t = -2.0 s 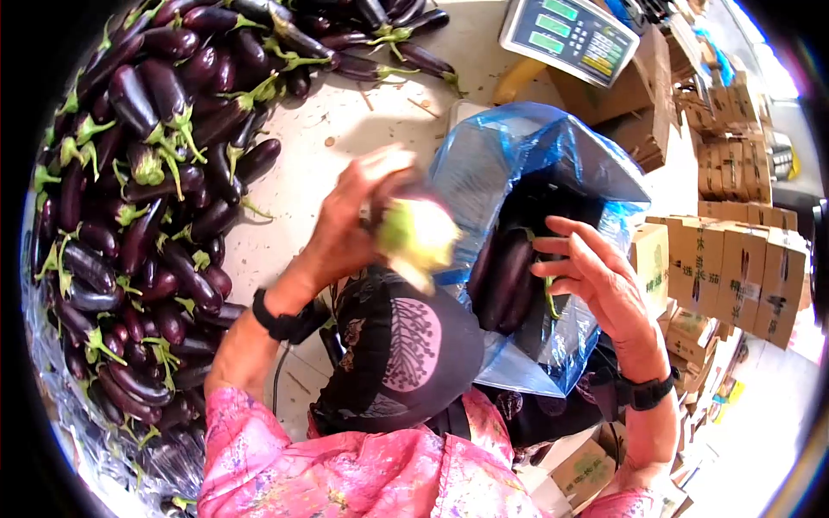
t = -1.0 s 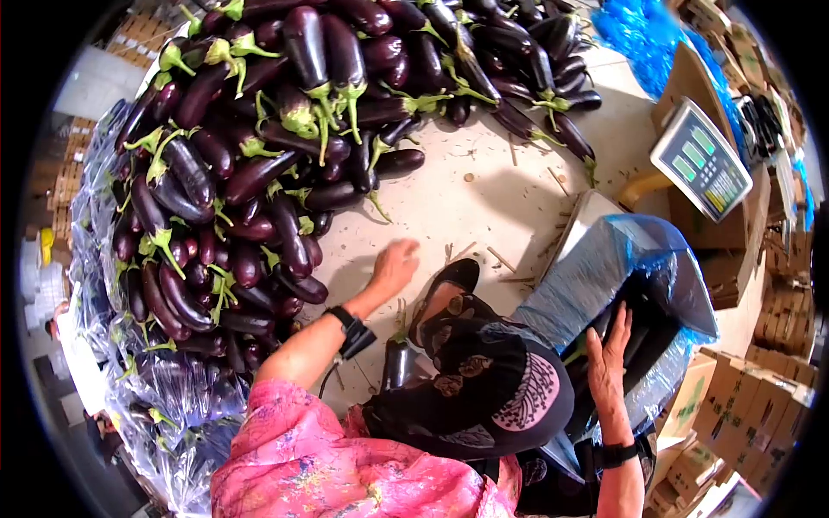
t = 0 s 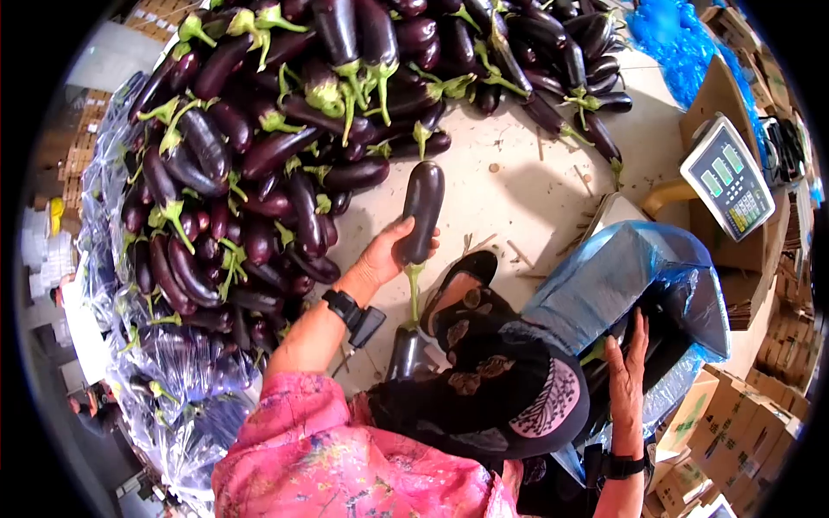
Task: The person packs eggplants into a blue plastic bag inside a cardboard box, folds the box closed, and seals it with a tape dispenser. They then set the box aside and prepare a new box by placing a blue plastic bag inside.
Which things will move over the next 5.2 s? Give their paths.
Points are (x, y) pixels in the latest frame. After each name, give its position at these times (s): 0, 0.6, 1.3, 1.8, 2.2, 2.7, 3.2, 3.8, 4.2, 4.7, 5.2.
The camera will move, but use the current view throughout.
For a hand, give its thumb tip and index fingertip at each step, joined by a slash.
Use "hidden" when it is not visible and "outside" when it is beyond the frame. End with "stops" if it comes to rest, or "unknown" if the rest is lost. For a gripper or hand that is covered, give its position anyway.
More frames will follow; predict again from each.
large glossy purple eggplant: (404, 356) (404, 356) (420, 262) (583, 236) (721, 401) (618, 388) (644, 434) (638, 426) (626, 378) (609, 369) (598, 380)
left hand: (407, 216)/(428, 220) (376, 368)/(366, 351) (389, 229)/(424, 210) (547, 195)/(558, 142) (750, 377)/(736, 323) (655, 378)/(648, 317) (673, 354)/(700, 347) (668, 336)/(675, 339) (667, 326)/(667, 325) (650, 310)/(657, 311) (668, 355)/(677, 343)
right hand: (612, 340)/(639, 309) (610, 337)/(632, 307) (610, 339)/(639, 310) (658, 344)/(662, 327) (677, 375)/(678, 354) (687, 401)/(692, 382) (652, 442)/(655, 396) (656, 442)/(656, 398) (617, 388)/(661, 377) (584, 389)/(640, 366) (676, 416)/(706, 395)

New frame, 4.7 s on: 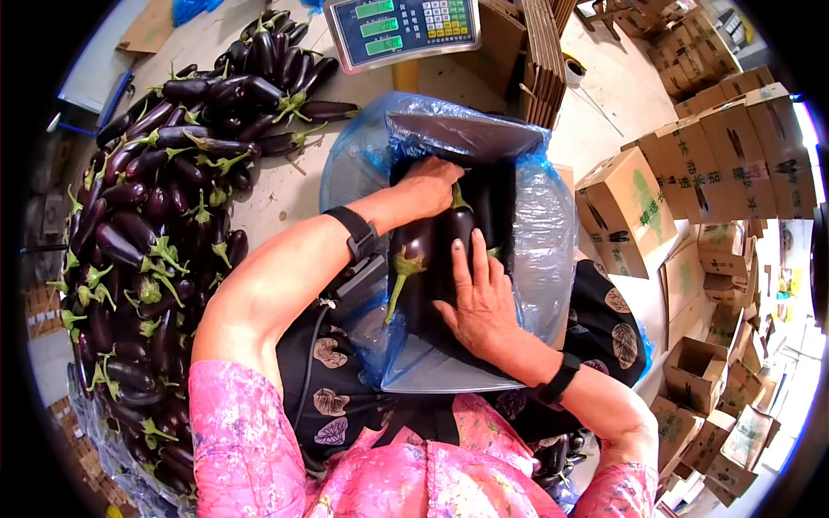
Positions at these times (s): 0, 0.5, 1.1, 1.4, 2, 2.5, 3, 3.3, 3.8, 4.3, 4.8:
large glossy purple eggplant: (459, 265) (466, 285) stops
blue plastic liner bag: (451, 243) (451, 243) (451, 243) (451, 243) (451, 243) (451, 243) (451, 241) (449, 242) (446, 262) (451, 271) (472, 282)
left hand: (445, 185)/(460, 176) (429, 217)/(437, 196) (407, 271)/(410, 257) (420, 290)/(417, 286) (417, 295)/(424, 287) (430, 276)/(443, 269) (384, 147)/(378, 94) (351, 119)/(359, 112) (335, 215)/(339, 181) (381, 278)/(384, 224) (460, 258)/(470, 261)
right hand: (442, 305)/(460, 241) (534, 244)/(555, 188) (509, 255)/(517, 212) (499, 270)/(505, 221) (454, 237)/(456, 199) (450, 227)/(457, 191) (532, 153)/(542, 135) (567, 149)/(562, 143) (544, 253)/(552, 228) (535, 315)/(550, 303) (584, 316)/(567, 314)

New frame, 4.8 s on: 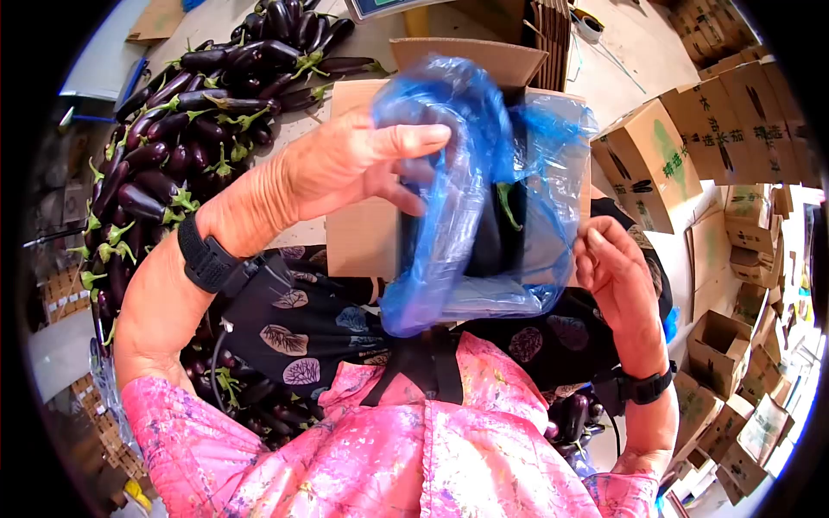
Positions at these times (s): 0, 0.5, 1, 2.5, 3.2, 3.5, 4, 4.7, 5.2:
blue plastic liner bag: (477, 194) (508, 198) (525, 182) (472, 175) (470, 163) (478, 178) (464, 168) (456, 180) (452, 182)
left hand: (441, 128)/(460, 145) (465, 157)/(468, 171) (515, 192)/(534, 103) (455, 192)/(445, 175) (472, 183)/(497, 161) (455, 178)/(454, 168) (499, 175)/(512, 169) (499, 68)/(529, 39) (442, 142)/(460, 113)
right hand: (597, 230)/(579, 231) (568, 221)/(561, 222) (566, 249)/(594, 204) (506, 163)/(493, 150) (506, 151)/(488, 136) (517, 146)/(500, 135) (497, 124)/(484, 116) (454, 170)/(486, 124) (458, 189)/(491, 147)

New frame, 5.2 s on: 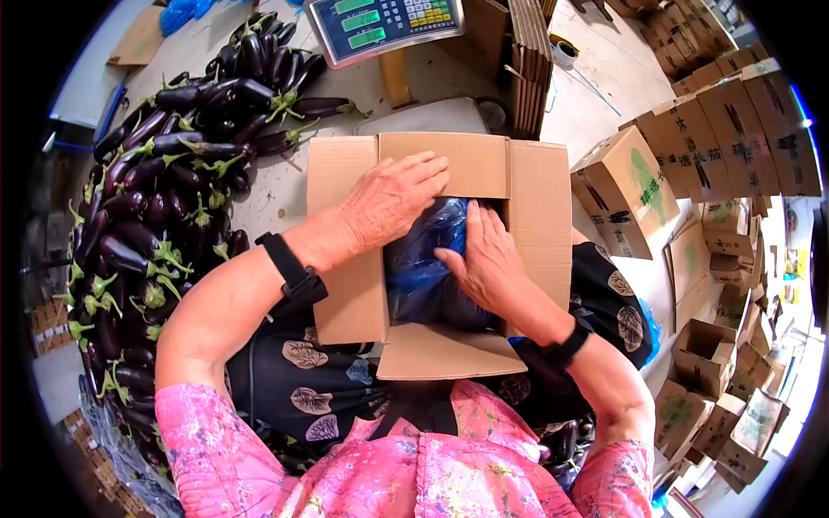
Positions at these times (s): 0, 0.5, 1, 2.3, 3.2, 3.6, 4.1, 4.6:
brown cardboard box: (442, 246) (441, 243) (443, 238) (431, 221) (431, 217) (429, 216) (433, 214) (443, 218)
left hand: (425, 206)/(443, 176) (445, 251)/(443, 178) (433, 285)/(451, 182) (448, 187)/(446, 129) (456, 179)/(471, 142) (428, 184)/(431, 136) (432, 165)/(424, 101) (463, 145)/(470, 113)
right hand: (443, 254)/(473, 207) (474, 334)/(483, 314) (537, 256)/(563, 224) (433, 320)/(437, 251) (457, 247)/(473, 201) (459, 245)/(476, 200) (583, 207)/(580, 171) (585, 286)/(597, 250)

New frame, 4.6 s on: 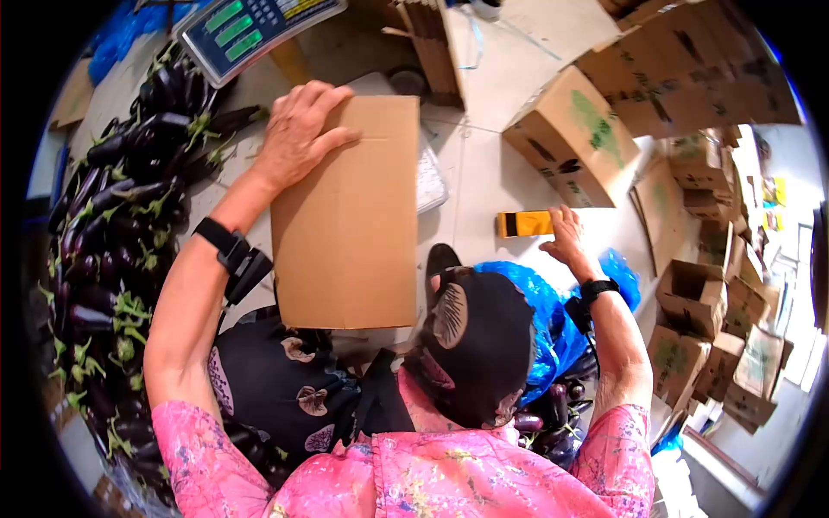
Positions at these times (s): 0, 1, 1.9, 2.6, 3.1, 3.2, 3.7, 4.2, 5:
brown cardboard box: (347, 214) (348, 215) (347, 190) stops
yellow and black tape dispenser: (526, 224) (494, 155) (423, 135) (473, 196) (552, 248) (566, 259) (596, 281) (586, 284) (571, 287)
left hand: (346, 130)/(347, 93) (340, 123)/(323, 77) (221, 171)/(250, 155) (349, 328)/(321, 190) (443, 356)/(448, 240) (455, 360)/(458, 248) (513, 368)/(521, 274) (533, 364)/(539, 305) (568, 345)/(563, 293)
right hand: (542, 248)/(549, 207) (471, 208)/(487, 140) (404, 197)/(408, 126) (506, 285)/(452, 165) (535, 311)/(527, 201) (562, 329)/(548, 198) (574, 329)/(582, 215) (581, 305)/(572, 231) (566, 309)/(532, 234)

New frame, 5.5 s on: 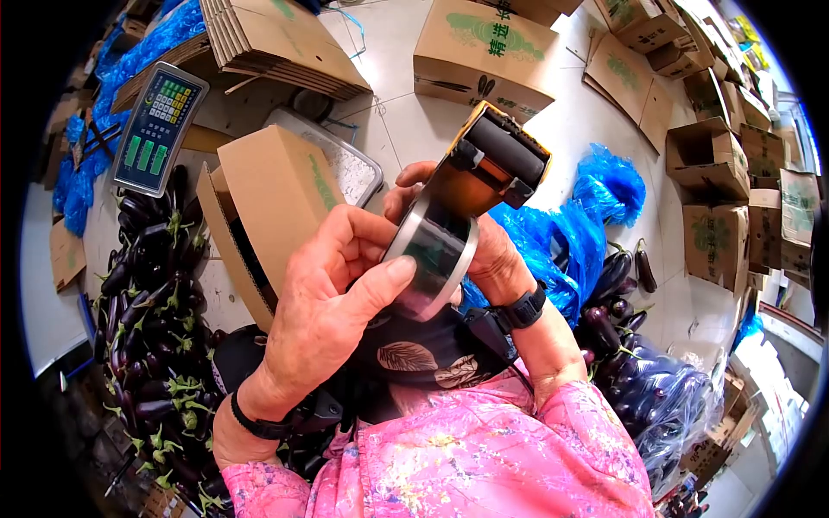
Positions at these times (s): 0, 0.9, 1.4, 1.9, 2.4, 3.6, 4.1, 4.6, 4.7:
yellow and black tape dispenser: (462, 207) (457, 199) (453, 188) (432, 193) (476, 177) (446, 176) (306, 188) (242, 227) (235, 214)
left hand: (409, 261)/(402, 242) (427, 292)/(393, 195) (422, 315)/(381, 199) (407, 286)/(379, 192) (392, 255)/(364, 227) (251, 227)/(251, 227) (157, 244)/(161, 253) (116, 291)/(106, 294) (117, 281)/(109, 285)
right hand: (436, 247)/(397, 175) (430, 233)/(411, 169) (438, 231)/(408, 173) (458, 187)/(388, 181) (469, 204)/(433, 160) (396, 220)/(399, 182) (311, 272)/(269, 184) (262, 251)/(223, 194) (257, 251)/(221, 188)

